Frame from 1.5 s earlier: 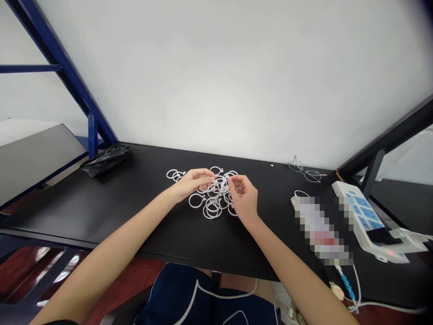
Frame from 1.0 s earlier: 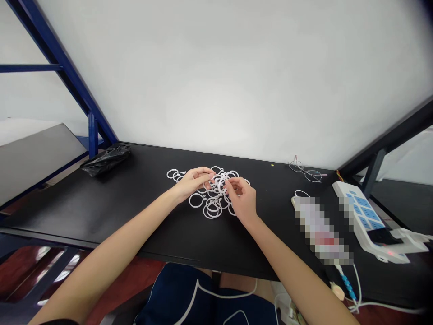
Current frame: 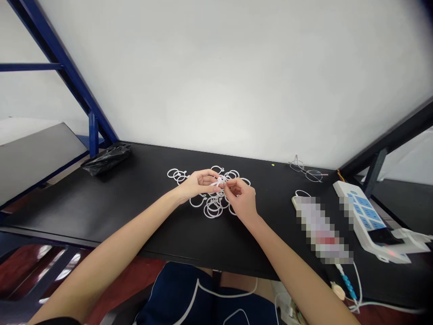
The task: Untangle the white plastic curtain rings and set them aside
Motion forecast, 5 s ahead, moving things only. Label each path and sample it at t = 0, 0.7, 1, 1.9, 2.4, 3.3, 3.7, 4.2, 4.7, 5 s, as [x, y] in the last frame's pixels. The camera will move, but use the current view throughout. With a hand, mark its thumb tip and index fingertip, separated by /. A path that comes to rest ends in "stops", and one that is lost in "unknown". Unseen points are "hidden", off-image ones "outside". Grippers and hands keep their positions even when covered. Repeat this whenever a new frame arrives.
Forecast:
white plastic curtain ring: hidden hidden hidden hidden hidden hidden [206, 179] [215, 183] stops
white plastic curtain ring: [219, 183] [218, 184] [218, 184] [228, 182] [221, 182] [225, 184] [225, 185] hidden hidden hidden
white plastic curtain ring: [173, 173] [173, 173] [173, 173] [173, 173] [173, 173] [192, 176] hidden hidden hidden hidden
white plastic curtain ring: [179, 176] [179, 176] [179, 176] [179, 176] [179, 176] [196, 177] hidden hidden hidden hidden
left hand: [219, 190]/[219, 180] [220, 185]/[217, 184] [218, 186]/[216, 184] [214, 171]/[210, 171] [220, 180]/[218, 182] [199, 180]/[202, 168] [205, 177]/[210, 175] [213, 174]/[218, 178] [220, 182]/[220, 188] [219, 181]/[218, 189]
right hand: [224, 184]/[225, 187] [222, 186]/[222, 187] [218, 188]/[220, 185] [229, 180]/[229, 181] [224, 181]/[222, 180] [227, 178]/[226, 181] [227, 178]/[226, 180] [225, 180]/[223, 178] [223, 180]/[223, 184] [222, 181]/[223, 190]

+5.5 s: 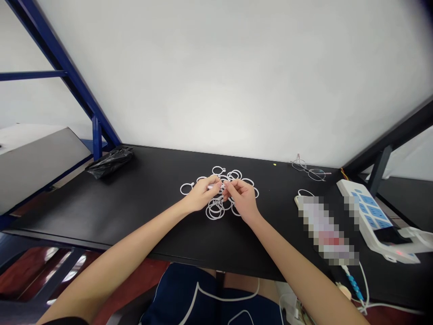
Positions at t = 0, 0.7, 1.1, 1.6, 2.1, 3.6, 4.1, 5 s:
white plastic curtain ring: [218, 186] [174, 164] [172, 167] stops
white plastic curtain ring: hidden [235, 180] [235, 180] [233, 183] [225, 185] [229, 183] [232, 183] [234, 182]
left hand: [221, 182]/[219, 191] [182, 164]/[176, 162] [187, 171]/[194, 167] [191, 187]/[198, 182] [209, 184]/[210, 180] [210, 170]/[208, 171] [202, 182]/[208, 172] [208, 175]/[206, 173]
right hand: [224, 181]/[226, 191] [238, 173]/[232, 181] [237, 174]/[234, 181] [235, 176]/[232, 181] [227, 181]/[225, 183] [233, 176]/[237, 181] [236, 174]/[241, 185] [237, 172]/[242, 184]

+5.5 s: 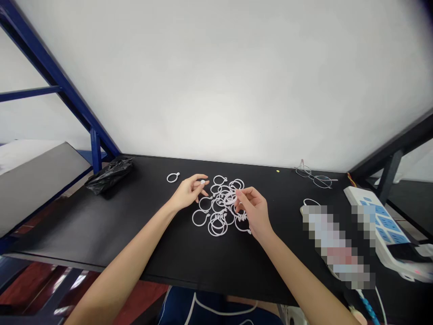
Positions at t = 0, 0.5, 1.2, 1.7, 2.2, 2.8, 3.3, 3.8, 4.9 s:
white plastic curtain ring: [233, 196] [229, 218] [227, 229] [227, 209] [224, 209] [220, 232] [225, 239] [232, 201] [228, 212]
left hand: [209, 185]/[208, 179] [224, 205]/[226, 204] [215, 192]/[218, 190] [212, 194]/[216, 195] [215, 190]/[216, 194] [216, 209]/[215, 215] [211, 208]/[210, 215] [211, 191]/[214, 189] [200, 198]/[210, 194]
right hand: [237, 190]/[240, 197] [228, 203]/[234, 211] [226, 214]/[234, 218] [226, 202]/[233, 208] [226, 201]/[230, 206] [218, 223]/[223, 223] [224, 228]/[232, 227] [236, 189]/[237, 197] [227, 199]/[234, 208]

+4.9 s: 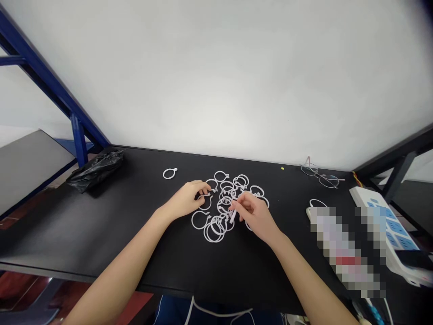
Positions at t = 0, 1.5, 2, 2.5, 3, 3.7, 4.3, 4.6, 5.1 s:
white plastic curtain ring: [233, 215] [235, 213] [234, 213] [227, 213] [202, 181] [188, 182] [187, 179] [179, 177] [175, 179]
left hand: [201, 197]/[211, 193] [221, 203]/[222, 196] [222, 200]/[224, 194] [232, 220]/[233, 213] [206, 183]/[206, 174] [188, 183]/[199, 178] [193, 180]/[196, 178] [186, 176]/[187, 177] [194, 188]/[198, 184]
right hand: [232, 201]/[239, 210] [234, 201]/[240, 208] [232, 201]/[238, 207] [230, 205]/[235, 211] [279, 179]/[278, 180] [280, 182]/[281, 184] [278, 182]/[278, 183] [277, 181]/[278, 183] [274, 182]/[274, 182]

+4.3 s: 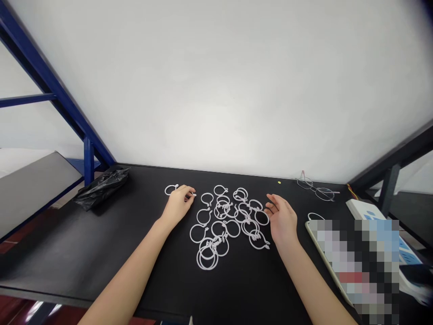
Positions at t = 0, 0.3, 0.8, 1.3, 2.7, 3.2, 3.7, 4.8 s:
white plastic curtain ring: [187, 195] [180, 193] [176, 195] [171, 197] stops
white plastic curtain ring: [198, 233] [198, 233] [198, 233] [198, 232] [221, 228] [219, 217] [193, 194] [185, 200]
left hand: [193, 195]/[196, 194] [187, 192]/[188, 193] [194, 203]/[198, 200] [199, 231]/[190, 232] [226, 242]/[230, 222] [223, 231]/[225, 212] [197, 197]/[194, 189] [189, 192]/[180, 195]
right hand: [273, 196]/[274, 197] [272, 195]/[274, 197] [269, 196]/[270, 196] [263, 199]/[263, 199] [227, 227]/[223, 228] [230, 226]/[229, 213] [241, 216]/[239, 215] [241, 216]/[237, 222]

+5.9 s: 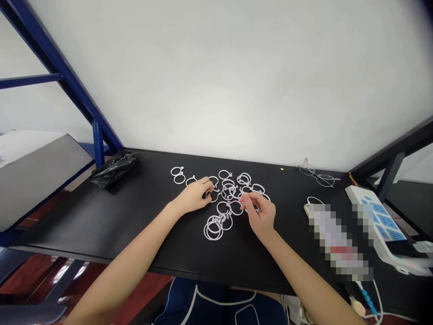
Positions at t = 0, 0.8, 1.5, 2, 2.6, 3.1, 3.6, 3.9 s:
white plastic curtain ring: [211, 196] [219, 194] [223, 217] [220, 220] [222, 219] [222, 217] stops
left hand: [207, 194]/[211, 194] [220, 192]/[219, 194] [232, 225]/[231, 215] [225, 224]/[225, 222] [221, 216]/[227, 221] [221, 213]/[222, 218] [221, 216]/[225, 219] [224, 211]/[226, 216]
right hand: [245, 196]/[241, 202] [233, 202]/[232, 190] [233, 216]/[229, 213] [229, 226]/[226, 229] [224, 225]/[236, 237] [225, 219]/[229, 231] [224, 220]/[233, 231] [224, 219]/[234, 230]

